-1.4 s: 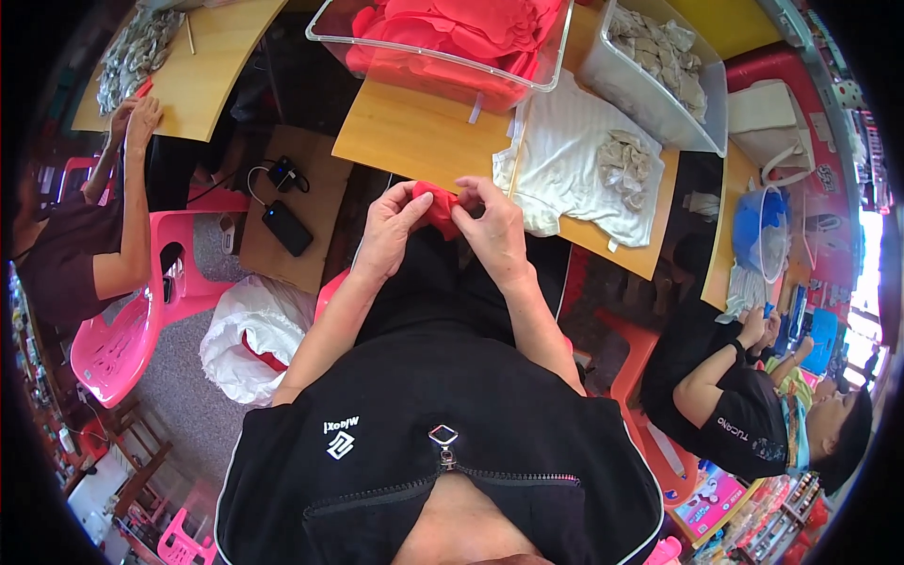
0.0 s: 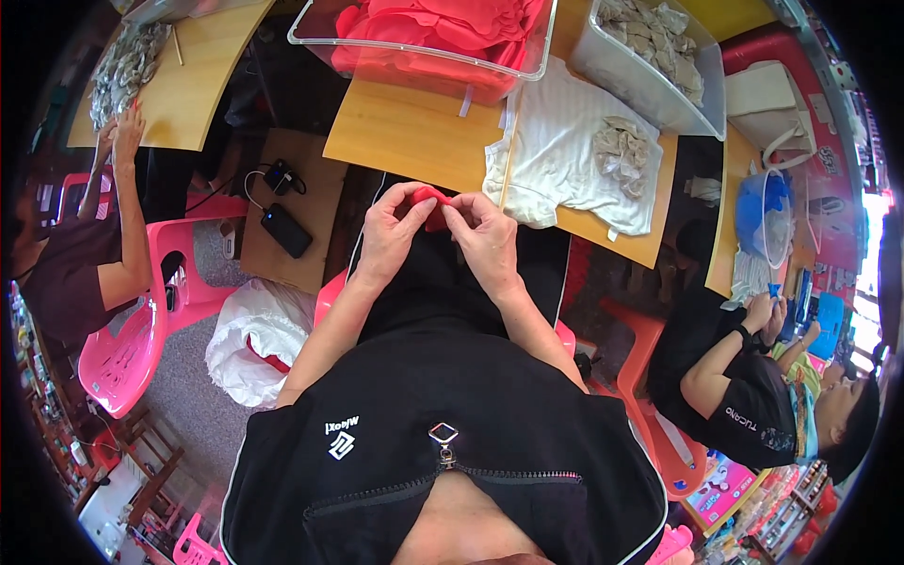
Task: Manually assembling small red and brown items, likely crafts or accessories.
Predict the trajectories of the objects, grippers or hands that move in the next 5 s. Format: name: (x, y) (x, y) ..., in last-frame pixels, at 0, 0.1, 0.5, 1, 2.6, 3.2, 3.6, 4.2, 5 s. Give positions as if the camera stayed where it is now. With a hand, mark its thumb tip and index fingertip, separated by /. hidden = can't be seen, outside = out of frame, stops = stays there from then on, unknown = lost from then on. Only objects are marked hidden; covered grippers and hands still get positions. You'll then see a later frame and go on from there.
small red fabric piece: (432, 208) (433, 209) (438, 215) (436, 189) (449, 126) (422, 180) (405, 185) (443, 136) (432, 208)
left hand: (431, 202)/(432, 193) (430, 201)/(431, 192) (423, 193)/(430, 187) (382, 180)/(396, 172) (389, 195)/(398, 188) (401, 181)/(402, 169) (392, 189)/(391, 176) (357, 184)/(369, 181) (401, 192)/(414, 182)
right hand: (447, 209)/(449, 206) (447, 210)/(452, 206) (454, 204)/(458, 195) (443, 198)/(445, 187) (460, 137)/(473, 127) (429, 189)/(433, 171) (419, 193)/(421, 174) (449, 139)/(455, 134) (429, 196)/(429, 194)

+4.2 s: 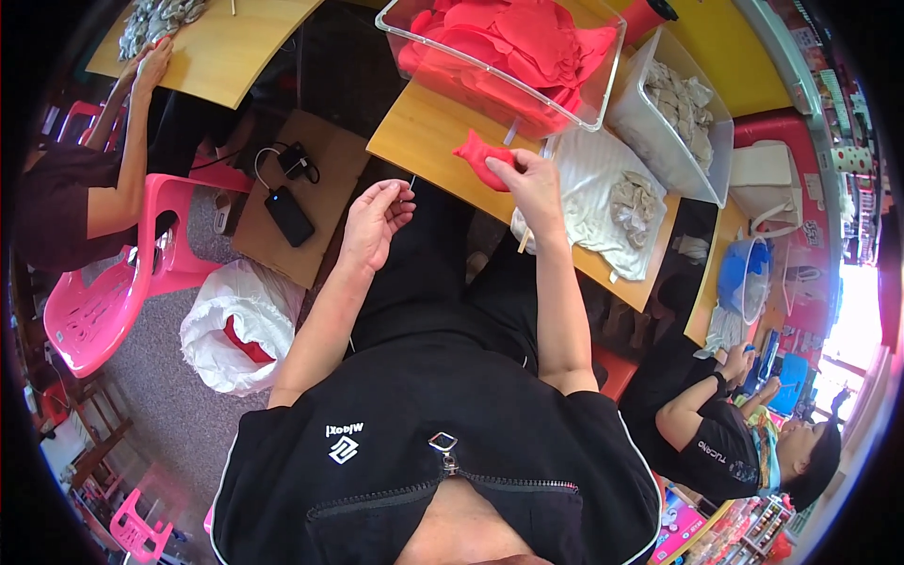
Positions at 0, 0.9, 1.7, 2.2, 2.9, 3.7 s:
small red fabric piece: (486, 158) (468, 224) (441, 198) (447, 205) (455, 200) (599, 342)
left hand: (392, 184)/(404, 184) (442, 202)/(453, 196) (463, 215)/(450, 179) (436, 190)/(439, 187) (436, 196)/(442, 188) (438, 249)/(446, 249)
right hand: (492, 162)/(496, 158) (470, 212)/(468, 210) (468, 185)/(466, 178) (464, 219)/(465, 198) (471, 215)/(476, 200) (605, 340)/(600, 336)

